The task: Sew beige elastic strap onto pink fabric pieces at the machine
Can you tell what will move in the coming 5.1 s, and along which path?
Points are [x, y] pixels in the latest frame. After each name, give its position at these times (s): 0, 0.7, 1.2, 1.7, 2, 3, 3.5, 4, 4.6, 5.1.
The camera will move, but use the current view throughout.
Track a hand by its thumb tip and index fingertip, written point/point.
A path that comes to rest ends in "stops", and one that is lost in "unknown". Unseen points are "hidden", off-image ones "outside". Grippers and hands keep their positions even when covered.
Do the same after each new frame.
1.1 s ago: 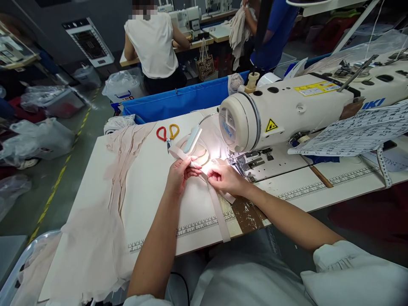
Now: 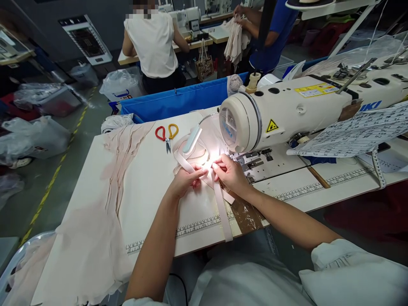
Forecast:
left hand: [220, 170]/[213, 172] [205, 171]/[205, 181] [224, 170]/[216, 179] [217, 164]/[210, 168] [218, 164]/[212, 167] [218, 169]/[216, 169] [219, 166]/[217, 168] [227, 177]/[219, 182] [231, 180]/[223, 187] [225, 174]/[219, 182]
right hand: [223, 163]/[224, 165] [221, 168]/[220, 161] [224, 172]/[217, 167] [220, 165]/[220, 167] [220, 164]/[220, 166] [222, 164]/[226, 168] [219, 165]/[222, 166] [220, 160]/[222, 162] stops

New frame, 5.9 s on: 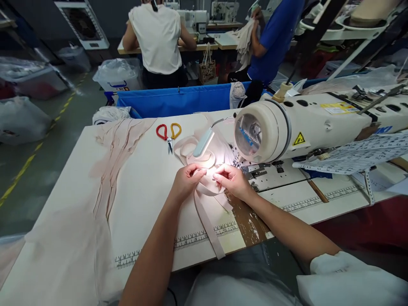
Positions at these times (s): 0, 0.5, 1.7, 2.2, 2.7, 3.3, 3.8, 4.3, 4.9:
left hand: [217, 169]/[216, 173] [216, 169]/[215, 174] [215, 169]/[211, 171] [222, 168]/[219, 177] [214, 163]/[212, 160] stops
right hand: [222, 174]/[224, 176] [219, 187]/[222, 188] [219, 178]/[222, 184] [218, 178]/[220, 173] [217, 183]/[220, 186] [217, 184]/[220, 188] [217, 185]/[219, 188] [217, 187]/[224, 190] [217, 187]/[224, 190]

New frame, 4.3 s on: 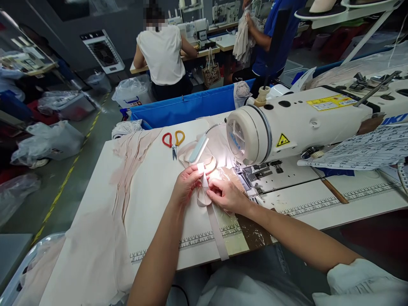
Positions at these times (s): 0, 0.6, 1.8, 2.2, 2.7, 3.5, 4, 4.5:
beige elastic strap: [205, 185] [205, 185] [213, 185] [214, 185] [214, 184] [209, 184] [209, 185] [210, 190]
left hand: [214, 169]/[216, 164] [216, 170]/[215, 164] [221, 178]/[217, 178] [220, 179]/[218, 173] [217, 178]/[217, 171] [211, 170]/[208, 164] [210, 169]/[210, 165] [214, 173]/[215, 173]
right hand: [218, 190]/[225, 193] [217, 190]/[225, 193] [224, 176]/[223, 176] [226, 174]/[224, 174] [225, 174]/[224, 175] [220, 181]/[220, 179] [219, 183]/[218, 179] [221, 191]/[219, 189]

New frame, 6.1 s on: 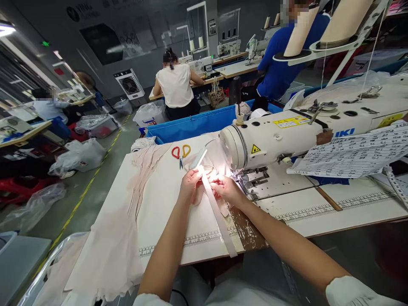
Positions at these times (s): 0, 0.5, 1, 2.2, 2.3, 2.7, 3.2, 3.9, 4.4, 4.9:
beige elastic strap: [207, 185] [210, 189] [211, 190] [212, 194] [212, 194] [204, 198] [198, 229] [202, 269] [224, 289] [231, 297]
left hand: [214, 170]/[214, 168] [216, 175]/[215, 167] [219, 178]/[216, 166] [218, 178]/[214, 166] [218, 178]/[214, 166] [209, 170]/[209, 167] [185, 182]/[188, 180] [200, 253]/[209, 237] [237, 288]/[253, 276] [241, 285]/[264, 290]
right hand: [220, 184]/[219, 183] [219, 185]/[221, 188] [220, 185]/[222, 188] [224, 188]/[219, 190] [224, 189]/[219, 190] [217, 205]/[221, 208] [278, 289]/[277, 299] [254, 276]/[248, 280] outside outside/[245, 299]

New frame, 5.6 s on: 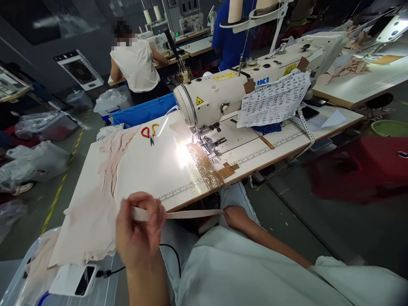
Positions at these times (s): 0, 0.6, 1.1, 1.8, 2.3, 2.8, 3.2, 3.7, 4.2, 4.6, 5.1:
beige elastic strap: [184, 214] [224, 216] [230, 199] [227, 192] [223, 183] [216, 170] [217, 169] [217, 169] [218, 172] [214, 167] [217, 171]
left hand: [137, 198]/[158, 196] [248, 214]/[256, 232] [243, 219]/[245, 223] [236, 192]/[237, 197] [226, 184]/[229, 187] [220, 153]/[216, 162] [217, 156]/[217, 160] [218, 156]/[218, 161] [219, 157]/[216, 163] [219, 157]/[218, 165] [226, 163]/[226, 171]
right hand: [230, 213]/[233, 216] [244, 197]/[229, 204] [243, 195]/[238, 196] [238, 188]/[237, 190] [275, 153]/[271, 149] [256, 151]/[254, 151] [221, 156]/[223, 160] [222, 157]/[223, 160] [221, 159]/[223, 162] [221, 166]/[222, 165] [230, 168]/[230, 172]

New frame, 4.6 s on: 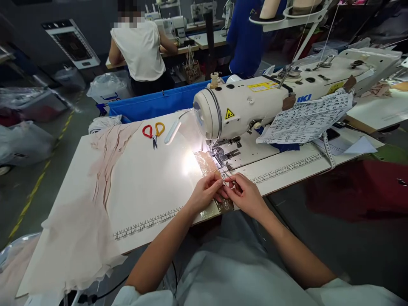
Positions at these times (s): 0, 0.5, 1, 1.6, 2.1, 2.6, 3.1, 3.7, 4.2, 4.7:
beige elastic strap: [227, 185] [230, 191] [238, 193] [233, 189] [236, 192] [235, 189] [232, 185] [223, 173] [220, 167] [221, 169]
left hand: [237, 177]/[232, 183] [243, 184]/[241, 192] [246, 186]/[241, 192] [226, 180]/[228, 179] [230, 178]/[231, 172] [232, 178]/[232, 169] [232, 178]/[232, 168] [207, 144]/[209, 144] [215, 139]/[215, 136] [211, 137]/[214, 134]
right hand: [235, 185]/[235, 183] [245, 189]/[244, 192] [251, 185]/[252, 191] [241, 172]/[243, 178] [236, 167]/[236, 169] [247, 171]/[246, 167] [243, 173]/[239, 170] [240, 172]/[234, 165] stops

